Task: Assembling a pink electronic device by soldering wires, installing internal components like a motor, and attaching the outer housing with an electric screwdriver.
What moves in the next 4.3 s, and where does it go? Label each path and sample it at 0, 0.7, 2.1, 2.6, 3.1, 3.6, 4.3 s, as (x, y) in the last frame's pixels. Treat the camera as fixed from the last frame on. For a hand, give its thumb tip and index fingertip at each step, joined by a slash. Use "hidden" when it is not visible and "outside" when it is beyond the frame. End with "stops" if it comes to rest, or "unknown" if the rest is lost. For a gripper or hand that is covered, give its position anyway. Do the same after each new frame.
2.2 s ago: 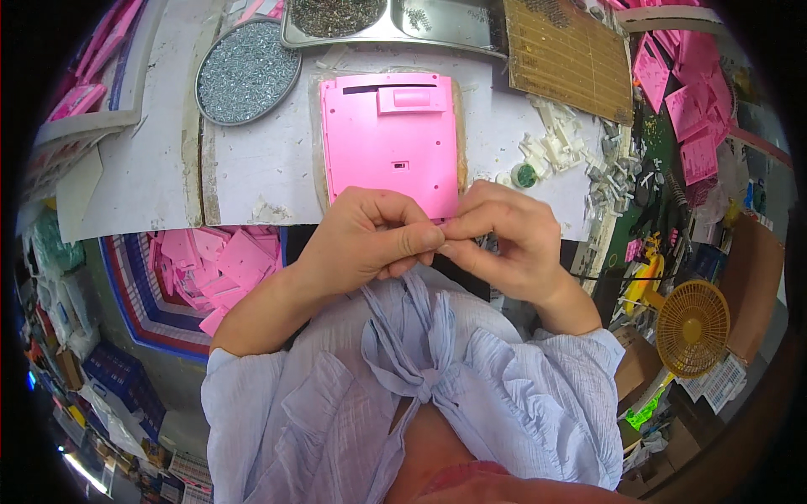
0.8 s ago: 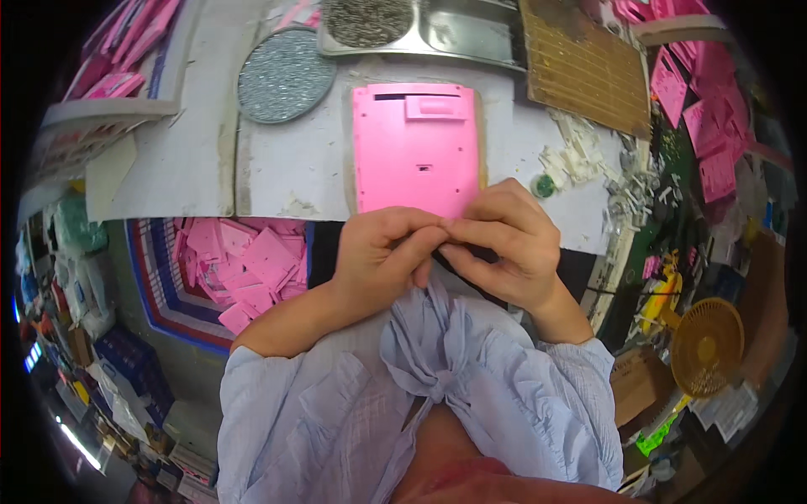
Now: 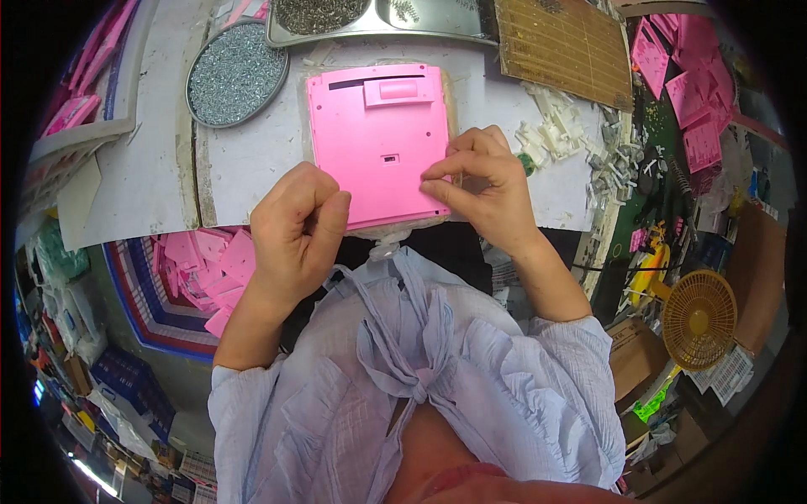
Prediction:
gray electric screwdriver: hidden hidden (633, 225) (593, 266) (558, 262) (565, 164) (574, 8)
left hand: (342, 192)/(331, 207) (387, 193)/(386, 183) (224, 64)/(223, 60) (369, 184)/(354, 189) (388, 188)/(372, 187) (389, 195)/(373, 189) (390, 196)/(381, 187)

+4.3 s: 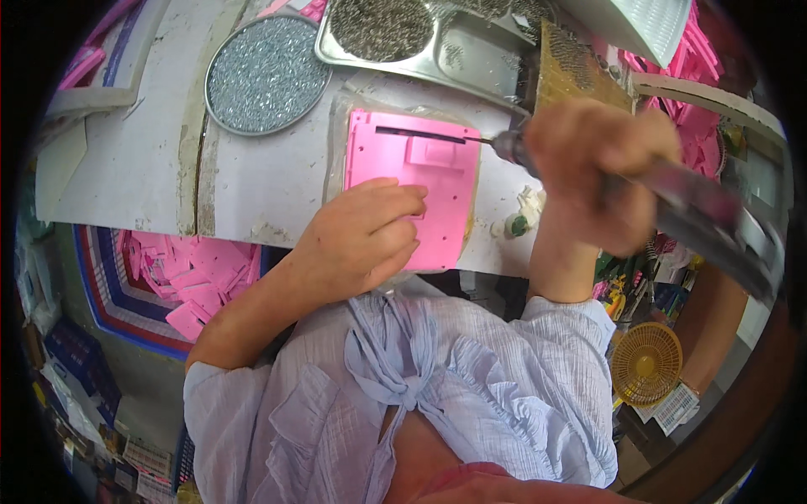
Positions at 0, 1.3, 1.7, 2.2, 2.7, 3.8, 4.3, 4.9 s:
gray electric screwdriver: (649, 199) (565, 263) (541, 194) (511, 74) (528, 126) (418, 388) (467, 331) (437, 406)
left hand: (406, 243)/(401, 237) (370, 202)/(370, 194) (358, 173)/(358, 158) (273, 95)/(267, 87) (282, 87)/(271, 90) (339, 230)/(332, 229) (309, 227)/(292, 237) (347, 249)/(340, 248)
right hand: (590, 174)/(576, 140) (569, 376)/(523, 268) (602, 335)/(523, 201) (406, 63)/(416, 65) (370, 122)/(419, 114) (393, 432)/(382, 323) (329, 317)/(365, 275) (381, 424)/(387, 348)

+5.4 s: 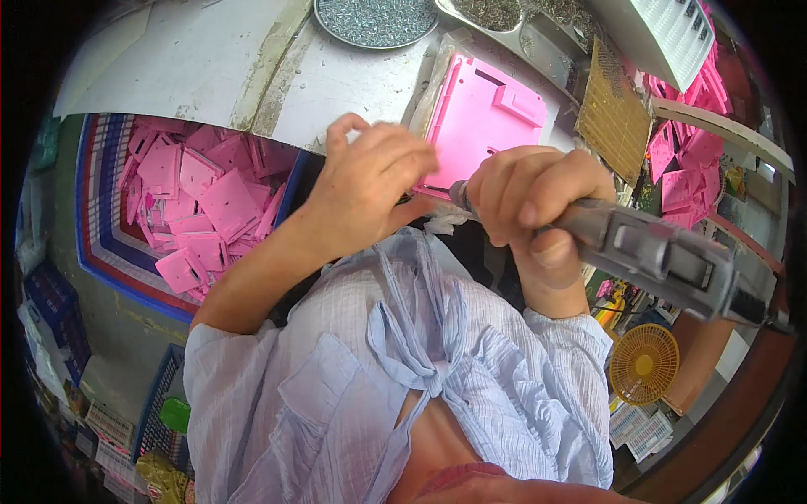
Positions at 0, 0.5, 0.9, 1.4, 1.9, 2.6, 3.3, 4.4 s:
pink device with closed back cover: (484, 131) (484, 137) (486, 136) (485, 136) (489, 135) (178, 270) hidden hidden
gray electric screwdriver: (612, 239) (632, 249) (663, 201) (672, 211) (657, 235) (696, 204) (718, 181) (729, 180)
left hand: (412, 191)/(428, 172) (409, 176)/(449, 150) (473, 181)/(497, 154) (468, 180)/(497, 154) (473, 177)/(498, 150) (177, 240)/(176, 257) unknown
right hand: (520, 256)/(527, 210) (557, 255)/(554, 220) (628, 157)/(628, 156) (653, 172)/(637, 158) (619, 216)/(605, 206) (695, 198)/(676, 177) (694, 190)/(672, 143) (696, 195)/(677, 163)

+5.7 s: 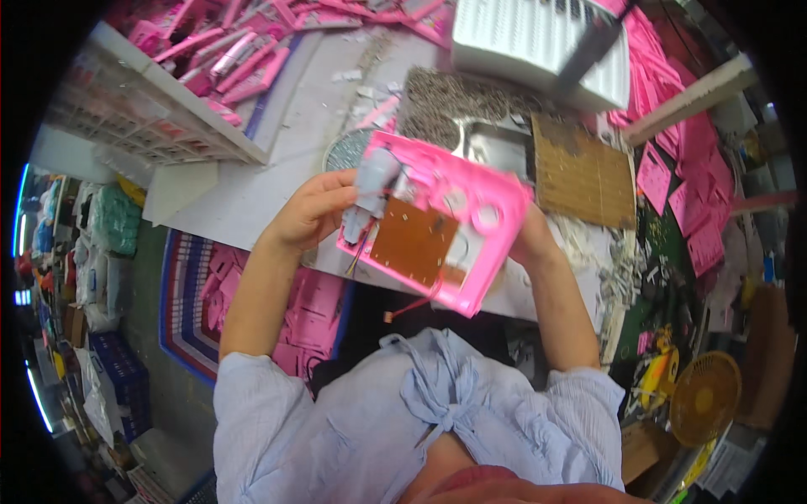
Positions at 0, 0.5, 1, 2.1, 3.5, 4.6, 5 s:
open pink housing with circuit board: (432, 223) (461, 239) stops
left hand: (351, 185)/(378, 179) (405, 207)/(403, 186) (381, 272)/(382, 267) (470, 296)/(481, 282) (476, 288)/(482, 281) (466, 294)/(477, 278) (463, 297)/(474, 283)
right hand: (508, 176)/(467, 181) (495, 229)/(504, 200) (483, 223)/(489, 223) (472, 231)/(474, 222) (504, 237)/(493, 224) (489, 291)/(496, 283) (489, 293)/(491, 281)

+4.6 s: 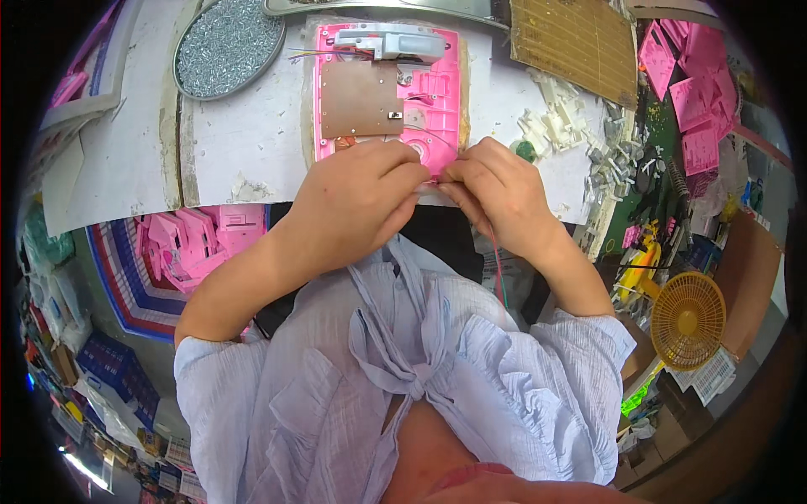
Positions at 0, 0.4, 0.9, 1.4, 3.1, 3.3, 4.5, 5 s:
left hand: (408, 195)/(422, 171) (404, 197)/(418, 177) (405, 204)/(427, 179) (345, 194)/(342, 183) (334, 209)/(336, 194) (332, 212)/(334, 197) (327, 198)/(330, 183) (328, 198)/(331, 182)
right hand: (443, 185)/(453, 175) (442, 186)/(445, 171) (470, 190)/(470, 175) (394, 221)/(386, 158) unknown

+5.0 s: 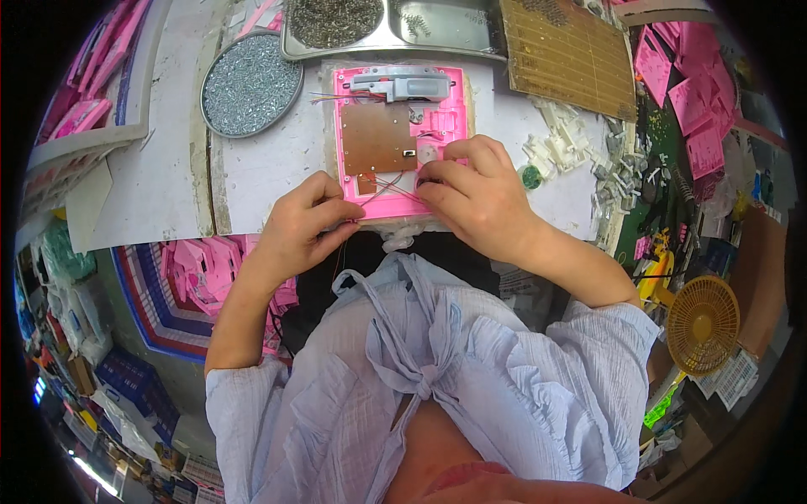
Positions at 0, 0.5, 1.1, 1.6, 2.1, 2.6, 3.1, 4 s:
white plastic plunger piece: hidden hidden (562, 127) (568, 127) (488, 85) (483, 69) hidden hidden
small metal spring: hidden hidden hidden hidden hidden (444, 8) (427, 7) hidden
left hand: (353, 228)/(355, 213) (351, 230)/(355, 212) (414, 27)/(418, 21) outside (437, 36)/(433, 21) (447, 13)/(441, 4) outside/(426, 8) (408, 0)/(423, 6)
right hand: (433, 203)/(426, 187) (472, 176)/(469, 162) (552, 136)/(562, 112) (545, 105)/(543, 106) (454, 16)/(449, 36) (455, 2)/(444, 40) (452, 21)/(459, 12) (452, 17)/outside

